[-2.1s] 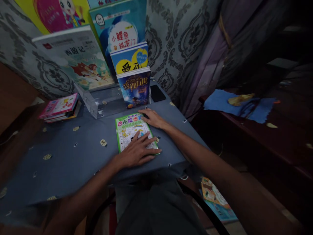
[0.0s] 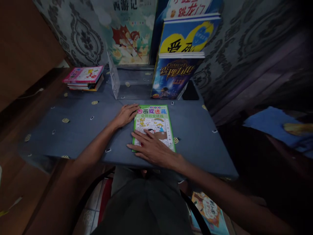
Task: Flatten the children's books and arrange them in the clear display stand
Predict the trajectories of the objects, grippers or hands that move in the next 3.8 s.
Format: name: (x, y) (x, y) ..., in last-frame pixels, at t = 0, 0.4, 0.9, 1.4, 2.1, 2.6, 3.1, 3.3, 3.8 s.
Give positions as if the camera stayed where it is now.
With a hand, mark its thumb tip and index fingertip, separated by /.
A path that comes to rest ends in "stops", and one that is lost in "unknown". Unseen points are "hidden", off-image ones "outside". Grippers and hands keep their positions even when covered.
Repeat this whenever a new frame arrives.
green picture puzzle book: (153, 128) (153, 128) (152, 129) (153, 128) (169, 101) (156, 129) (153, 129) stops
left hand: (137, 112)/(141, 108) (137, 112)/(141, 108) (137, 113)/(140, 108) (143, 117)/(143, 111) (145, 122)/(161, 112) (152, 142)/(152, 136) (130, 118)/(137, 114) (127, 114)/(135, 112) (127, 115)/(134, 112)
right hand: (135, 154)/(127, 146) (143, 145)/(139, 134) (159, 136)/(158, 125) (158, 136)/(159, 124) (171, 96)/(152, 103) (169, 104)/(164, 105) (147, 125)/(143, 127) (128, 146)/(125, 143) (126, 136)/(123, 132)

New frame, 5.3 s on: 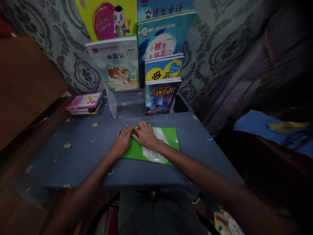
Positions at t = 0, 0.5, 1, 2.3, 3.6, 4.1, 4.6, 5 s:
green picture puzzle book: (150, 144) (150, 144) (151, 143) (153, 143) (149, 138) (150, 137) (148, 136) (147, 136)
left hand: (126, 138)/(133, 129) (126, 137)/(133, 130) (126, 138)/(133, 130) (170, 144)/(176, 139) (171, 154)/(178, 150) (161, 143)/(170, 134) (157, 144)/(167, 135) (156, 142)/(165, 143)
right hand: (132, 134)/(133, 128) (146, 134)/(147, 129) (169, 134)/(167, 130) (179, 130)/(175, 121) (168, 128)/(163, 119) (176, 154)/(165, 145) (171, 165)/(165, 144) (167, 143)/(161, 131)

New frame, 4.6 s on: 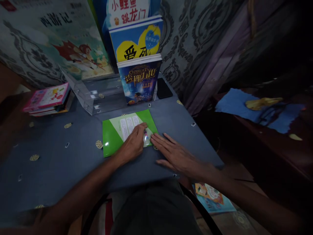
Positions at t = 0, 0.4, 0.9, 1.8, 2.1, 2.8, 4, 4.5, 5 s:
left hand: (140, 139)/(150, 128) (139, 138)/(148, 137) (143, 138)/(153, 134) (137, 126)/(133, 117) (123, 128)/(120, 119) (115, 136)/(110, 122) (133, 165)/(134, 144) (154, 162)/(155, 143) (146, 154)/(151, 143)
right hand: (155, 160)/(148, 139) (151, 137)/(143, 123) (145, 118)/(138, 111) (145, 118)/(137, 112) (144, 118)/(137, 112) (144, 118)/(137, 112) (144, 119)/(138, 112) (145, 118)/(138, 112) (138, 128)/(131, 121)

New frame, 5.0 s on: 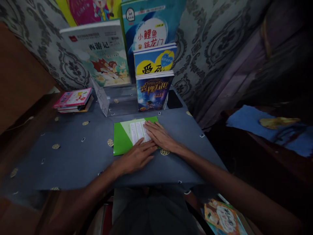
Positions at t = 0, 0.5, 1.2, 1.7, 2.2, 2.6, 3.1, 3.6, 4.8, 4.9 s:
green picture puzzle book: (137, 135) (139, 134) (138, 134) (138, 134) (139, 135) (137, 137) (134, 137) (129, 121) (116, 113) (115, 112)
left hand: (153, 156)/(159, 147) (136, 135)/(135, 125) (136, 136)/(136, 130) (142, 153)/(139, 138) (139, 153)/(140, 143) (132, 152)/(135, 146) (118, 142)/(121, 144) (104, 125)/(105, 135) (99, 117)/(102, 114) (99, 117)/(100, 115)
right hand: (147, 132)/(141, 125) (141, 133)/(137, 125) (139, 131)/(137, 122) (146, 128)/(144, 121) (145, 129)/(144, 122) (149, 129)/(147, 127) (154, 131)/(154, 141) (144, 132)/(141, 127) (129, 124)/(128, 115) (129, 124)/(128, 114)

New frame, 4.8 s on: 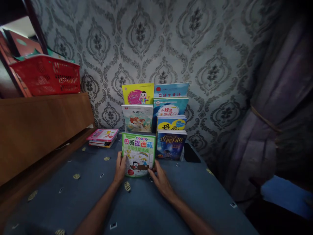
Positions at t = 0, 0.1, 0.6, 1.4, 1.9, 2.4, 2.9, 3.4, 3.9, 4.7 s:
green picture puzzle book: (138, 155) (139, 154) (139, 154) (138, 144) (137, 128) (134, 76) (137, 78) (136, 90) (137, 100) (134, 102)
left hand: (125, 155)/(126, 153) (125, 155)/(125, 154) (125, 158)/(126, 156) (124, 147)/(125, 145) (122, 133)/(123, 130) (117, 90)/(114, 88) (123, 87)/(122, 88) (123, 97)/(123, 98) (122, 104)/(122, 105) (128, 113)/(129, 111)
right hand: (149, 169)/(149, 159) (149, 169)/(149, 158) (149, 169)/(148, 159) (149, 155)/(147, 148) (148, 138)/(147, 132) (148, 99)/(148, 89) (150, 93)/(150, 89) (151, 99)/(150, 101) (147, 113)/(148, 106) (146, 113)/(148, 108)

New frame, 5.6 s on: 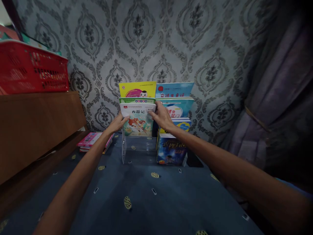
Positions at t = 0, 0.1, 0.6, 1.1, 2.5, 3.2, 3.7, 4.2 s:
pink children's book: (92, 140) (92, 140) (92, 140) (92, 140) (92, 140) (92, 140) (94, 140) (93, 147)
left hand: (130, 116)/(130, 112) (130, 116)/(129, 112) (128, 113)/(125, 110) (127, 115)/(125, 112) (124, 119)/(124, 120) (112, 137)/(111, 134) (103, 149)/(102, 144) (96, 158)/(100, 152)
right hand: (149, 112)/(151, 106) (149, 112)/(150, 105) (151, 111)/(150, 99) (154, 113)/(150, 99) (150, 124)/(149, 117) (149, 126)/(150, 116) (140, 167)/(138, 158) (136, 184)/(134, 181)

